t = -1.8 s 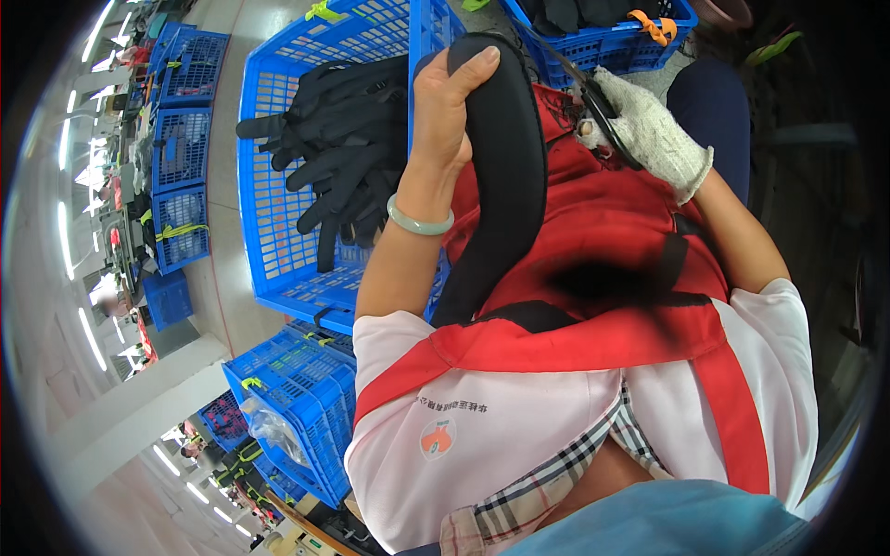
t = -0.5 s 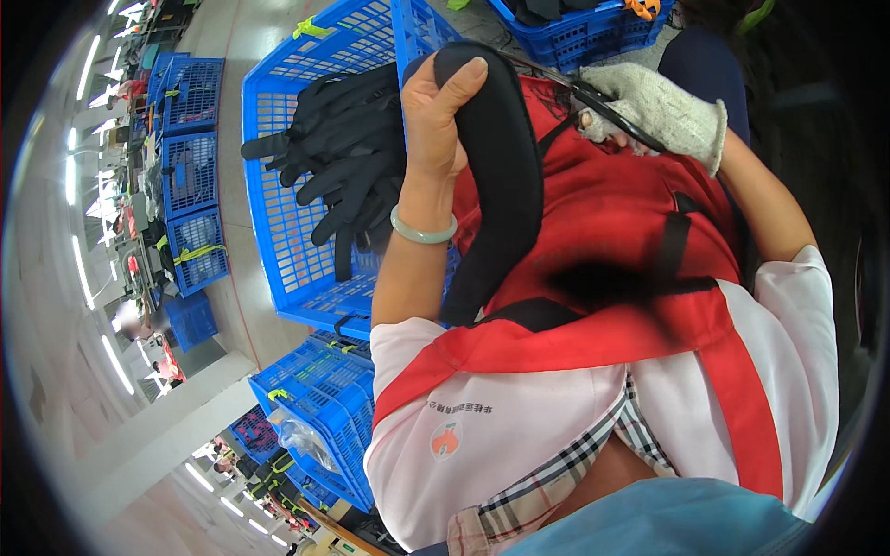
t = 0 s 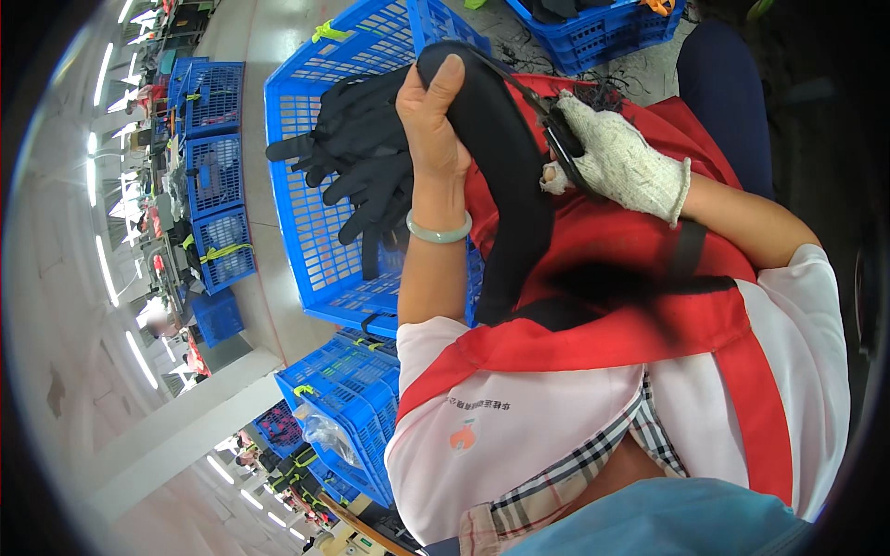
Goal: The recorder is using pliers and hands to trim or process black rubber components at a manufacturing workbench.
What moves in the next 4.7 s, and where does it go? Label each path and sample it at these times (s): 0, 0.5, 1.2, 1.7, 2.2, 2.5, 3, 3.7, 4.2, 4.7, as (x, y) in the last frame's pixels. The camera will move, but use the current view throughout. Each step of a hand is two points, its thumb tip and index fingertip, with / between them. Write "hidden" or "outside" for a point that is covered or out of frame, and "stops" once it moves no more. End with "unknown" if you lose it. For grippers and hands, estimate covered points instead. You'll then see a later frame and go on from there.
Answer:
black curved padded strap: (517, 188) (504, 185) (528, 176) (446, 70) (424, 80) (404, 80) (411, 78) (428, 79) (435, 79) (436, 87)
black-handled metal scissors: (540, 107) (515, 111) (516, 26) (624, 32) (579, 46) (582, 88) (584, 118) (585, 121) (582, 119) (581, 113)
left hand: (455, 64)/(456, 56) (452, 74)/(441, 68) (471, 43)/(475, 21) (482, 81)/(477, 53) (520, 88)/(485, 54) (488, 103)/(461, 71) (509, 114)/(481, 81) (523, 124)/(501, 89) (516, 111)/(491, 82) (491, 111)/(471, 86)
right hand: (544, 180)/(568, 137) (514, 177)/(541, 128) (510, 62)/(523, 41) (581, 81)/(569, 75) (543, 95)/(544, 67) (592, 147)/(605, 107) (603, 188)/(603, 124) (590, 154)/(606, 136) (590, 176)/(601, 126) (591, 160)/(601, 115)

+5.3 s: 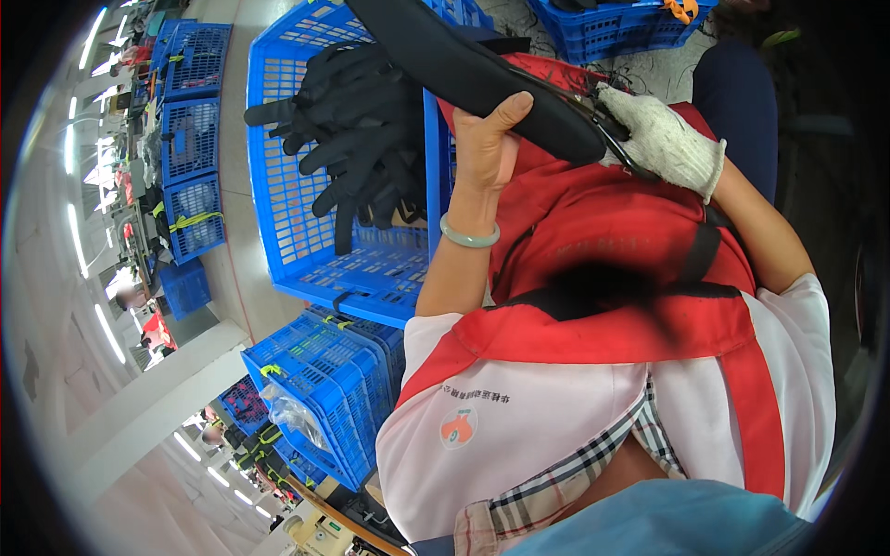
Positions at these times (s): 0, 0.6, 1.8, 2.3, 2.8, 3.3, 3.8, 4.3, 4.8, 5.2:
black curved padded strap: (448, 67) (448, 65) (466, 67) (471, 70) (475, 73) (485, 78) (481, 88) (492, 90) (508, 98) (514, 103)
black-handled metal scissors: (591, 115) (584, 105) (582, 97) (585, 102) (586, 103) (590, 102) (588, 101) (587, 99) (590, 97) (597, 98)
left hand: (528, 99)/(502, 69) (526, 98)/(501, 66) (509, 83)/(495, 61) (515, 88)/(498, 64) (518, 89)/(504, 66) (534, 101)/(521, 75) (505, 95)/(487, 69) (530, 102)/(503, 74) (500, 89)/(498, 71) (504, 93)/(490, 70)
right hand: (602, 155)/(602, 111) (595, 145)/(598, 110) (589, 126)/(596, 93) (590, 129)/(591, 91) (595, 130)/(598, 98) (590, 119)/(594, 89) (602, 125)/(603, 98) (606, 125)/(599, 90) (614, 130)/(607, 96) (609, 131)/(606, 94)

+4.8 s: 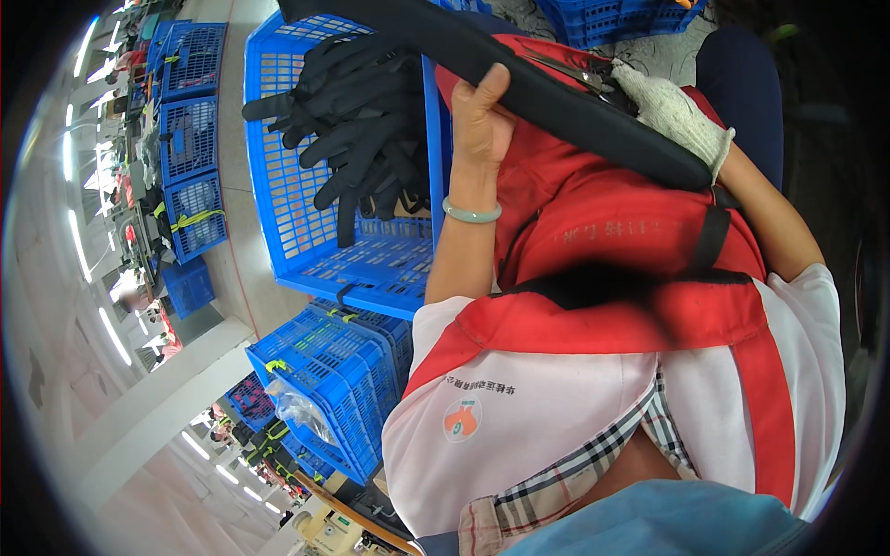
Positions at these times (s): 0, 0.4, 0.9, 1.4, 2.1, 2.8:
black curved padded strap: (512, 81) (518, 85) (521, 88) (523, 87) (575, 138) (629, 46)
black-handled metal scissors: (595, 81) (603, 81) (576, 85) (574, 80) (573, 91) (699, 14)
left hand: (504, 72)/(500, 54) (507, 75)/(493, 53) (514, 82)/(494, 56) (518, 78)/(496, 54) (512, 92)/(510, 68) (597, 99)/(612, 74)
right hand: (620, 113)/(612, 79) (616, 115)/(611, 78) (605, 112)/(593, 72) (593, 103)/(586, 74) (577, 117)/(574, 96) (663, 10)/(663, 21)

